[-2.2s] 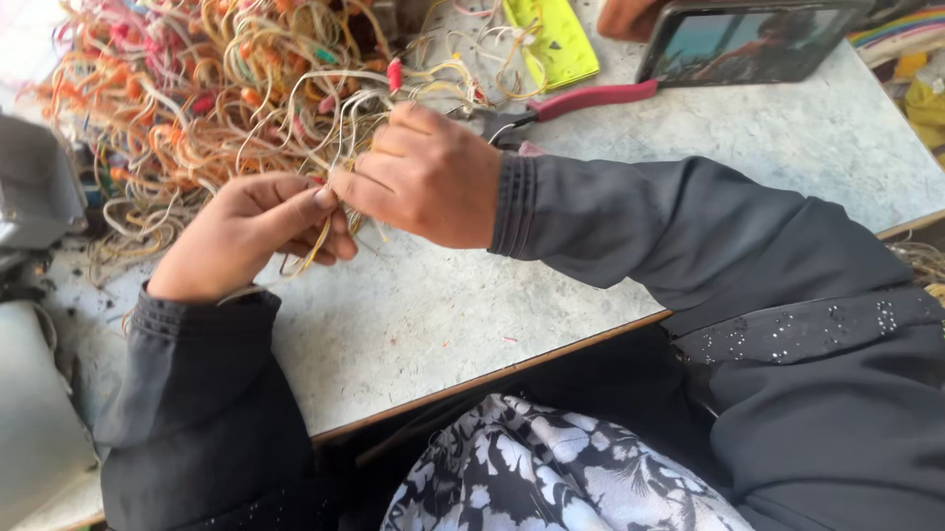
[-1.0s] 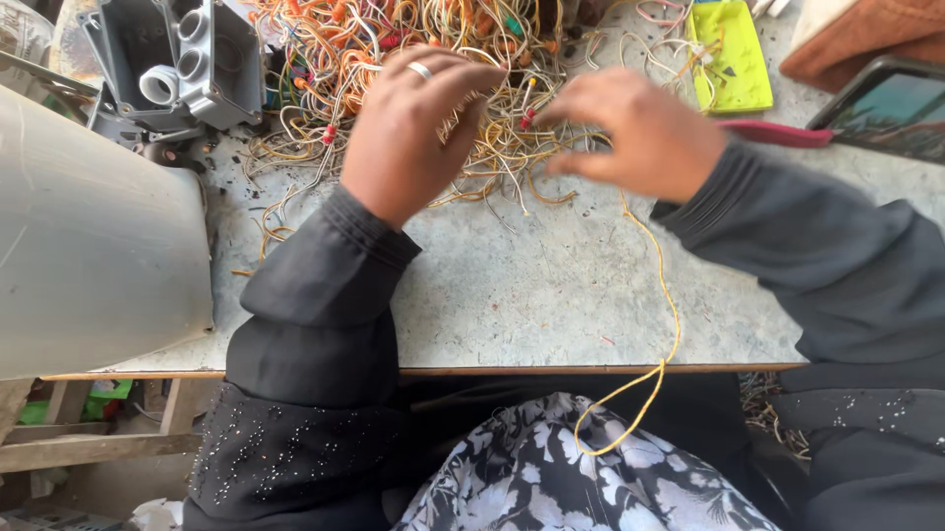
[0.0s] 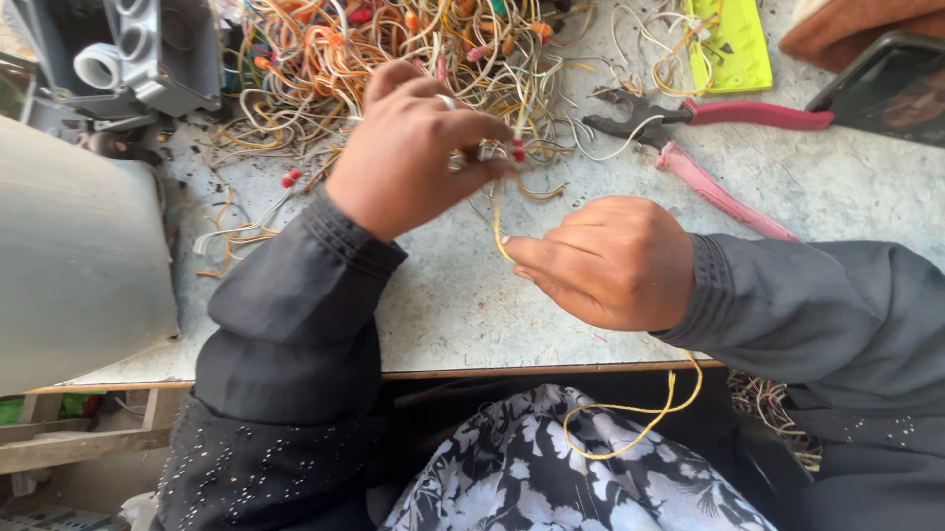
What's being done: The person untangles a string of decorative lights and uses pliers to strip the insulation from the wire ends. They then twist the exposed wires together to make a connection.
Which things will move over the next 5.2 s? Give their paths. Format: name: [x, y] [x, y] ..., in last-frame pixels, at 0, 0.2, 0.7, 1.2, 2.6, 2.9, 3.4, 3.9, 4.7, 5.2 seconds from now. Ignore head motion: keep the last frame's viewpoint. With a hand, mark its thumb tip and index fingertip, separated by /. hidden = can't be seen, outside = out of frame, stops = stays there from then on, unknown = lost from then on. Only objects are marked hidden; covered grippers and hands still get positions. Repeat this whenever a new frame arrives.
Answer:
long yellow wire: [687, 351] [707, 361] [680, 312] [685, 297] [664, 281] [664, 292] [633, 287] [617, 293] [614, 295] [627, 288]
white wire with red bulbs: [514, 149] [507, 121] [522, 97] [543, 121] [544, 119] [541, 89] [548, 104] [537, 128] [536, 110] [538, 91]
left hand: [515, 165]/[504, 135] [492, 132]/[478, 113] [505, 100]/[496, 98] [515, 130]/[525, 156] [518, 111]/[530, 124] [492, 113]/[497, 91] [531, 112]/[527, 94] [521, 121]/[524, 133] [519, 117]/[523, 120] [531, 114]/[518, 122]
right hand: [529, 274]/[514, 247] [538, 274]/[523, 248] [553, 203]/[548, 179] [554, 143]/[548, 107] [558, 122]/[557, 100] [566, 98]/[571, 91] [564, 111]/[564, 77] [558, 133]/[557, 116] [555, 133]/[556, 109] [547, 124]/[548, 95]

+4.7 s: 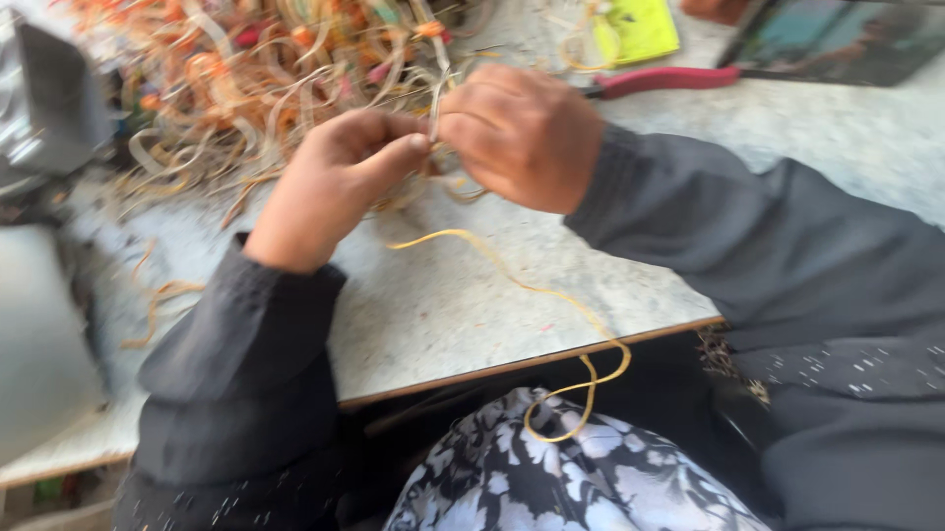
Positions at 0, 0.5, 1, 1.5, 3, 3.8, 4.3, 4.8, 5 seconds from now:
long yellow wire: [546, 292] [554, 283] [551, 283] [395, 264] [425, 130] [394, 71] [432, 65] [457, 73] [410, 105]
white wire with red bulbs: [434, 133] [429, 115] [423, 113] [357, 38] [339, 49] [346, 50] [386, 86] [423, 116] [412, 135]
left hand: [418, 142]/[427, 143] [427, 137]/[421, 146] [419, 142]/[405, 132] [308, 88]/[290, 89] [301, 82]/[295, 96] [306, 102]/[306, 110] [378, 112]/[360, 118] [420, 150]/[405, 142] [406, 148]/[390, 147]
right hand: [459, 150]/[449, 129] [446, 144]/[436, 118] [435, 159]/[443, 138] [498, 35]/[509, 23] unknown

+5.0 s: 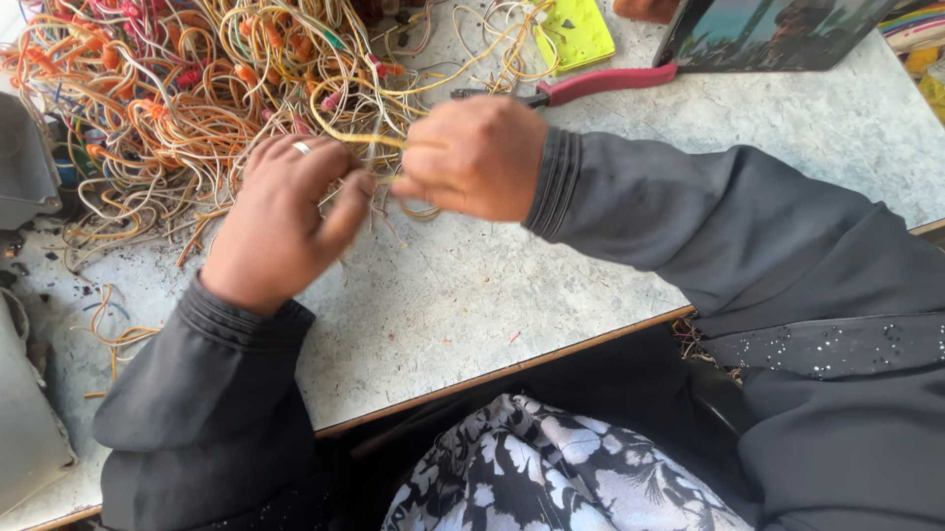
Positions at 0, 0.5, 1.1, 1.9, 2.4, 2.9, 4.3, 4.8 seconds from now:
tangled bundle of decorative string lights: [199, 96] [243, 115] [179, 127] [247, 40] [269, 52] [332, 65] stops
long yellow wire: [362, 137] [410, 65] [406, 386] [400, 340] [285, 337] [357, 361] [378, 368] [333, 303]
white wire with red bulbs: [366, 165] [129, 139] [392, 163] [408, 225] [391, 290] [382, 284] [416, 287] [398, 252]
left hand: [361, 178]/[347, 178] [141, 87]/[172, 115] [421, 252]/[419, 250] [292, 71]/outside [260, 75]/outside [339, 220]/[347, 213] [328, 248]/[363, 228] [351, 266]/[350, 178]
right hand: [403, 191]/[431, 162] [496, 24]/[502, 22] [464, 167]/[434, 196] [467, 254]/[439, 256] [442, 353]/[428, 347] [421, 318]/[414, 302] [407, 271]/[386, 240] [407, 271]/[368, 219]

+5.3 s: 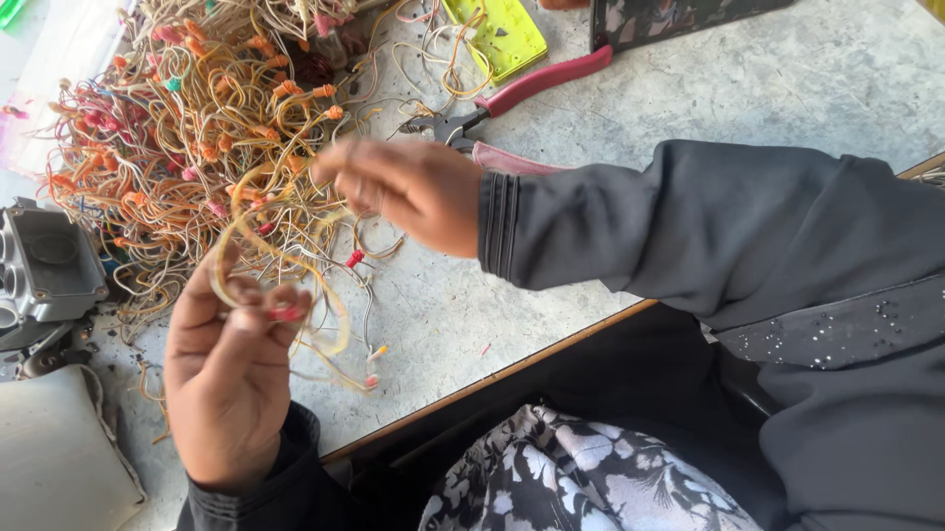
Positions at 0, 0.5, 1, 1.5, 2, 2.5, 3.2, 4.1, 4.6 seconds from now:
long yellow wire: [288, 265] [326, 404] [430, 426] [457, 437] [458, 439] [444, 438] [462, 439] [449, 447] [432, 435]
white wire with red bulbs: [310, 310] [312, 339] [329, 338] [336, 347] [331, 346] [333, 346] [353, 347] [339, 342] [333, 328]
left hand: [243, 312]/[224, 253] [307, 353]/[290, 301] [334, 360]/[333, 324] [349, 357]/[323, 342] [341, 356]/[316, 345] [318, 354]/[333, 348] [337, 356]/[360, 359] [326, 357]/[357, 361] [352, 344]/[330, 338]
right hand: [349, 198]/[316, 172] [389, 323]/[311, 345] [364, 359]/[327, 344] [358, 341]/[331, 331] [370, 338]/[337, 331] [361, 331]/[342, 322] [383, 336]/[358, 332] [371, 353]/[344, 344] [373, 348]/[357, 334]

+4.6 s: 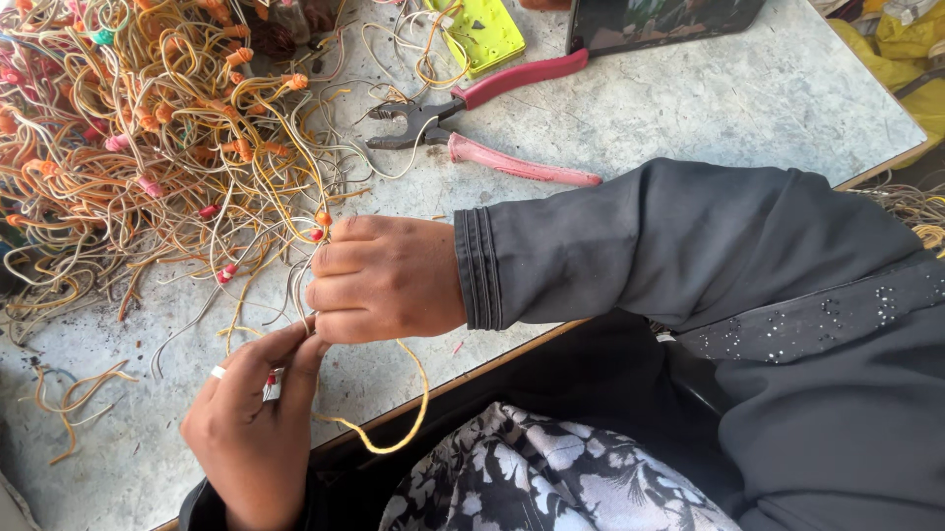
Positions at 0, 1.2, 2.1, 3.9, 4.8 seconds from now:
long yellow wire: [406, 435] [362, 366] [359, 381] [293, 206] [364, 217]
white wire with red bulbs: [300, 317] [303, 317] [321, 324] [278, 308] [291, 310]
left hand: [319, 336]/[294, 328] [328, 340]/[306, 339] [326, 348]/[311, 340] [258, 343]/[249, 345] [302, 350]/[288, 342]
right hand: [346, 340]/[330, 325] [348, 315]/[310, 309] [354, 325]/[363, 315] unknown

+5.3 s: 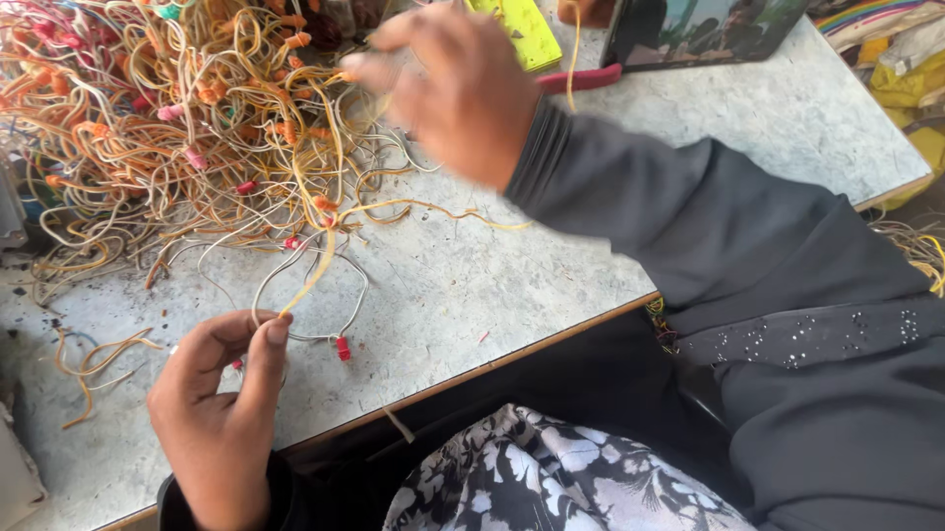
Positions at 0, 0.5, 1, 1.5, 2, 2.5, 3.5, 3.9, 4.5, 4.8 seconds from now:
long yellow wire: [343, 140] [438, 74] [394, 119] [403, 294] [522, 383] stops
white wire with red bulbs: [307, 292] [330, 299] [303, 276] [319, 291] [317, 294] [302, 299] [341, 328] [333, 349] [262, 353] [298, 332]
left hand: [275, 327]/[267, 324] [337, 337]/[325, 328] [249, 325]/[242, 322] [265, 317]/[256, 323] [263, 325]/[246, 322] [264, 330]/[248, 333] [279, 326]/[263, 329] [302, 336]/[287, 335] [212, 344]/[197, 332] [221, 301]/[202, 288]
right hand: [388, 101]/[369, 83] [369, 318]/[352, 301] [408, 90]/[394, 65] [426, 456]/[402, 448] [477, 424]/[477, 418] [525, 486]/[498, 488] [446, 505]/[435, 497] [431, 366]/[436, 354] [453, 488]/[416, 493] [495, 294]/[458, 284]

